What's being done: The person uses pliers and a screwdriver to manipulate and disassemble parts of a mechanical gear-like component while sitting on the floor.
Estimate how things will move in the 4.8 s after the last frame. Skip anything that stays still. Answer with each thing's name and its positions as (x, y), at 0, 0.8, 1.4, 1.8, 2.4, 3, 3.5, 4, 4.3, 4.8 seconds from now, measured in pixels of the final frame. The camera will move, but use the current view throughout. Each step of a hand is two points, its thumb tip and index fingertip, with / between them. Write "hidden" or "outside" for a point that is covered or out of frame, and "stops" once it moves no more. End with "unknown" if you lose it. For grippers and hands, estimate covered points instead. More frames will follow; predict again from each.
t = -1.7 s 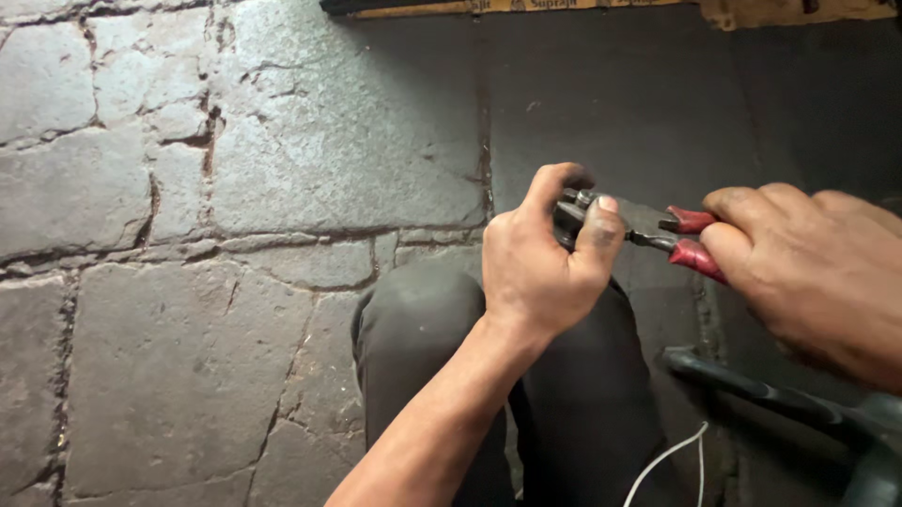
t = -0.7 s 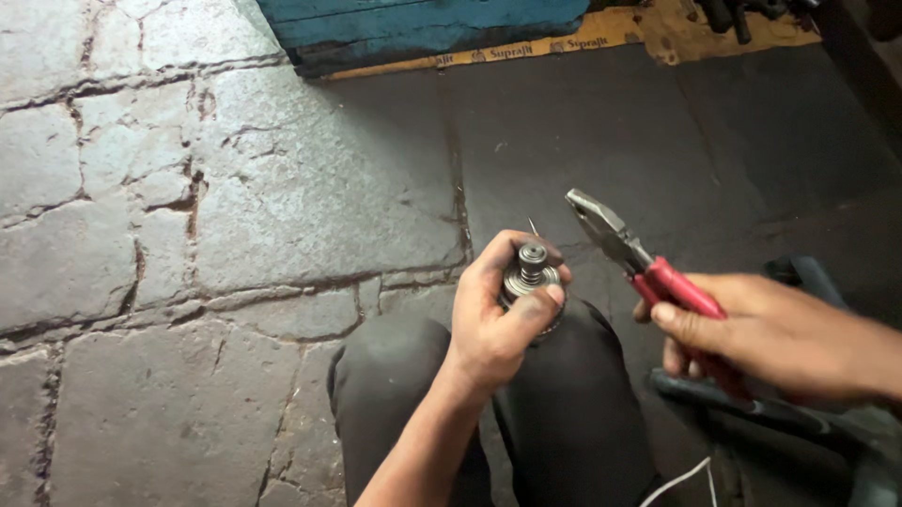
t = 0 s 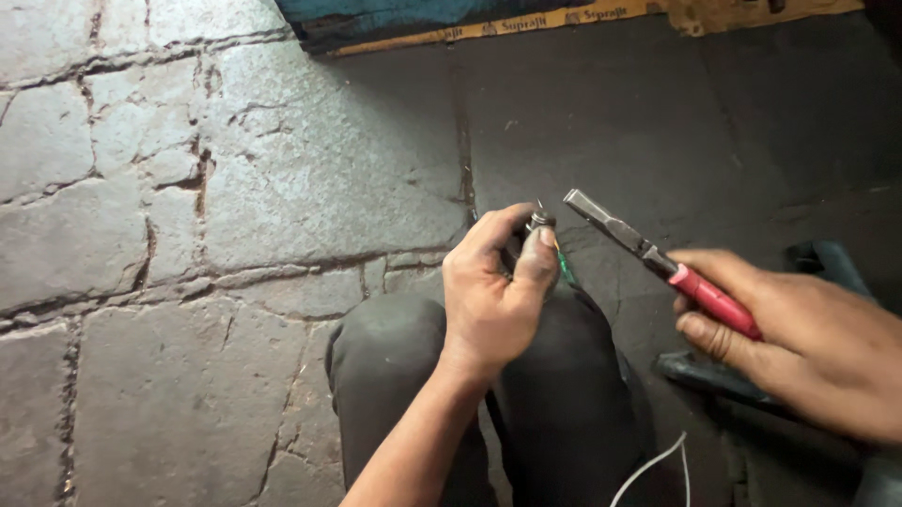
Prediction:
red-handled pliers: (674, 273) (668, 225) (657, 217) (663, 236) (686, 237) (680, 244) (665, 257) (677, 270) (680, 281) (685, 290)
metal gear assembly with shaft: (530, 253) (551, 278) (552, 290) (562, 280) (565, 251) (575, 267) (555, 267) (552, 271) (558, 277) (572, 279)
left hand: (548, 232)/(543, 217) (548, 241)/(560, 233) (559, 247)/(573, 229) (543, 229)/(574, 202) (607, 229)/(598, 206) (635, 284)/(606, 226) (611, 265)/(555, 233) (618, 291)/(607, 225) (621, 299)/(602, 264) (600, 295)/(593, 250)
right hand: (675, 323)/(666, 269) (727, 245)/(639, 181) (700, 221)/(605, 172) (671, 255)/(617, 190) (702, 256)/(640, 185) (704, 265)/(639, 202) (753, 320)/(653, 216) (760, 328)/(667, 228) (728, 320)/(681, 240) (718, 336)/(682, 251)

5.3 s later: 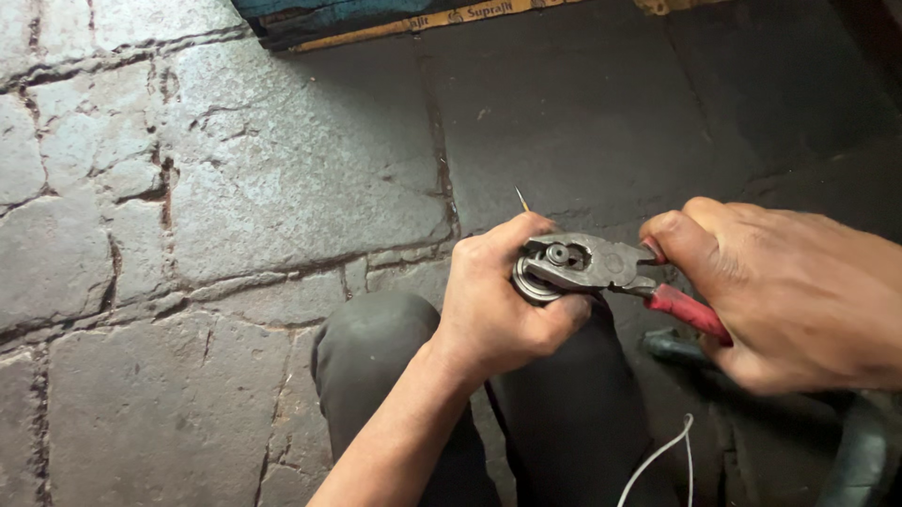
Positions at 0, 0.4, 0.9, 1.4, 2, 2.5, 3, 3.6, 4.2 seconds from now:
red-handled pliers: (654, 277) (650, 275) (638, 289) (624, 290) (612, 292) (633, 278) (611, 299) (571, 286) (616, 270)
metal gear assembly with shaft: (540, 276) (539, 271) (543, 268) (529, 256) (526, 254) (534, 255) (525, 258) (497, 257) (501, 257)
left hand: (576, 292)/(562, 253) (570, 282)/(561, 253) (599, 282)/(561, 250) (597, 270)/(563, 251) (582, 256)/(559, 240) (562, 269)/(509, 218) (561, 270)/(527, 226) (548, 271)/(517, 230) (527, 261)/(524, 235)
right hand: (696, 326)/(654, 237) (694, 333)/(666, 258) (669, 351)/(657, 288) (661, 351)/(649, 293) (645, 355)/(635, 296) (671, 352)/(643, 286) (632, 359)/(620, 305) (582, 348)/(586, 270) (595, 345)/(580, 283)

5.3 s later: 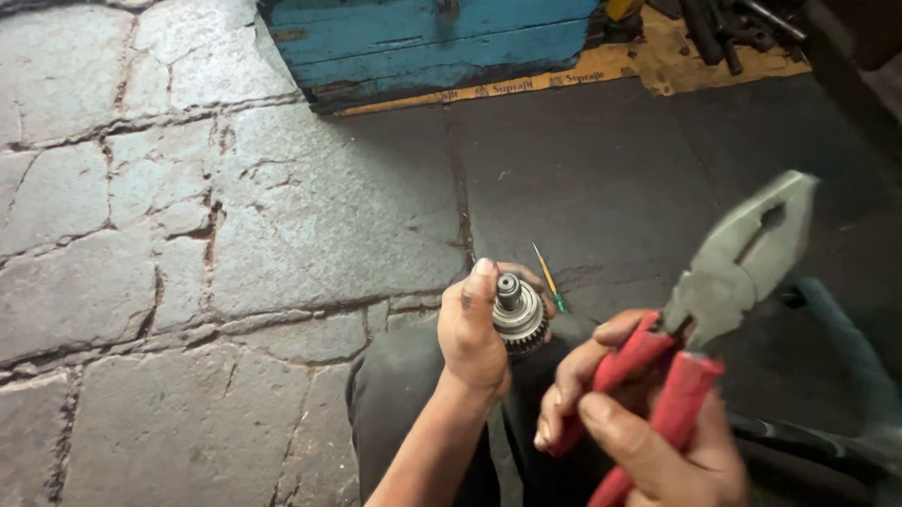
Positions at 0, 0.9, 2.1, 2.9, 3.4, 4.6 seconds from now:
red-handled pliers: (681, 352) (584, 432) (665, 317) (559, 254) (514, 250) (514, 256)
metal gear assembly with shaft: (516, 311) (507, 300) (492, 294) (450, 312) (453, 317) (459, 295)
left hand: (478, 262)/(531, 281) (453, 260)/(513, 269) (432, 250)/(493, 261) (387, 263)/(461, 275) (395, 266)/(455, 278) (420, 250)/(452, 213)
right hand: (604, 400)/(607, 319) (587, 435)/(564, 382) (638, 383)/(626, 341) (543, 307)/(528, 291) (512, 291)/(499, 276) (496, 278)/(465, 276)

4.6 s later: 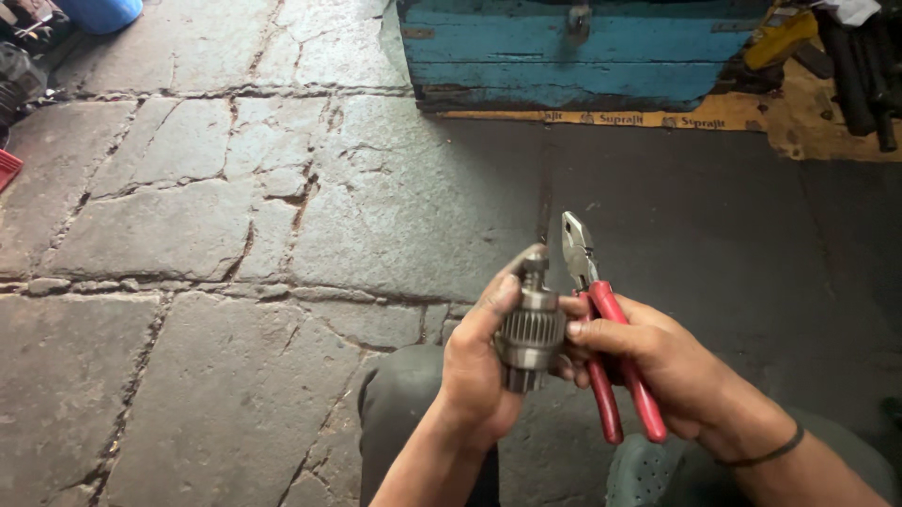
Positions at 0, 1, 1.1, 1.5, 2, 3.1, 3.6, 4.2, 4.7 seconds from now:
red-handled pliers: (596, 303) (618, 276) (618, 275) (604, 275) (616, 271) (730, 421) (724, 439) (735, 441) (755, 448)
metal gear assembly with shaft: (531, 328) (557, 385) (557, 382) (533, 322) (545, 324) (600, 357) (618, 364) (597, 378) (599, 380)
left hand: (504, 276)/(542, 244) (441, 299)/(605, 289) (498, 315)/(594, 288) (495, 274)/(522, 251) (510, 265)/(539, 240) (632, 356)/(621, 326) (635, 364)/(623, 335) (614, 342)/(630, 340) (619, 347)/(632, 341)
right hand: (574, 321)/(539, 308) (623, 283)/(596, 300) (615, 284)/(624, 316) (589, 284)/(573, 289) (594, 275)/(577, 283) (724, 464)/(717, 383) (718, 498)/(683, 436) outside/(712, 462) outside/(752, 468)

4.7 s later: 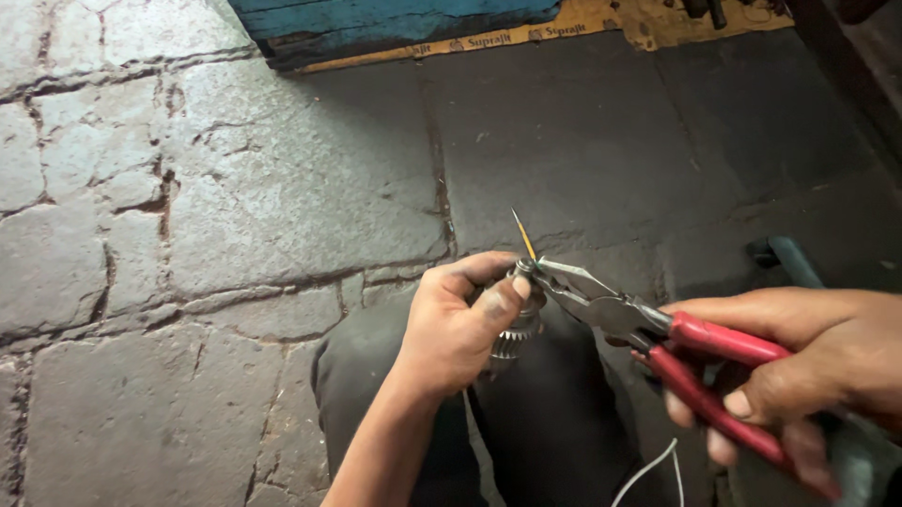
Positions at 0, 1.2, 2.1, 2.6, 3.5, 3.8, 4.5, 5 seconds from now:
red-handled pliers: (665, 339) (701, 343) (691, 256) (682, 257) (630, 252) (636, 242) (651, 240) (648, 240)
metal gear assembly with shaft: (516, 318) (527, 310) (552, 351) (554, 354) (553, 359) (554, 357) (552, 352) (549, 351)
left hand: (528, 281)/(541, 270) (543, 313)/(530, 274) (553, 363)/(553, 322) (556, 364)/(553, 325) (553, 374)/(549, 334) (550, 372)/(549, 334) stops
right hand: (751, 416)/(666, 356) (752, 409)/(676, 321) (697, 264)/(668, 202) (700, 273)/(651, 211) (630, 248)/(627, 200) (691, 261)/(657, 239) (697, 111)/(650, 186) (670, 250)/(619, 193)

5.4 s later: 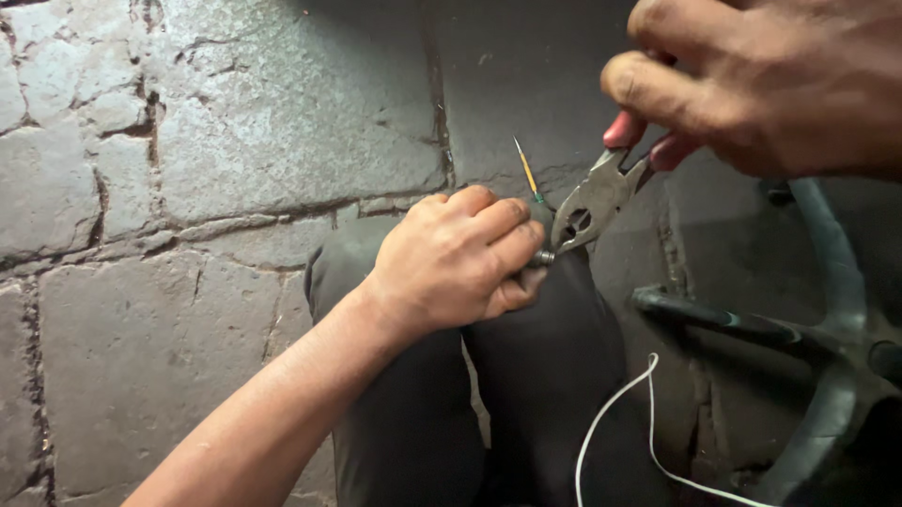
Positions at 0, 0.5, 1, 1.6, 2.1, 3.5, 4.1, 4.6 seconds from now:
red-handled pliers: (647, 141) (674, 144) (599, 213) (594, 166) (579, 231) (570, 218) hidden hidden
metal gear assembly with shaft: (534, 261) (526, 251) (430, 184) (372, 192) (344, 165) (444, 175) (454, 199) (481, 171)
yellow and green screwdriver: (533, 184) (533, 184) (533, 184) (533, 184) (533, 184) (578, 186) (499, 148) (503, 113)
left hand: (533, 279)/(527, 240) (532, 263)/(528, 225) (422, 123)/(439, 134) (331, 121)/(356, 73) (299, 106)/(335, 99) (480, 168)/(466, 146) (323, 154)/(418, 136) (414, 160)/(463, 117)
right hand: (644, 154)/(635, 98) (667, 138)/(662, 99) (590, 240)/(550, 238) (582, 186)/(574, 174) (567, 251)/(590, 223) (591, 235)/(561, 227) (462, 246)/(509, 183) (529, 165)/(485, 166)

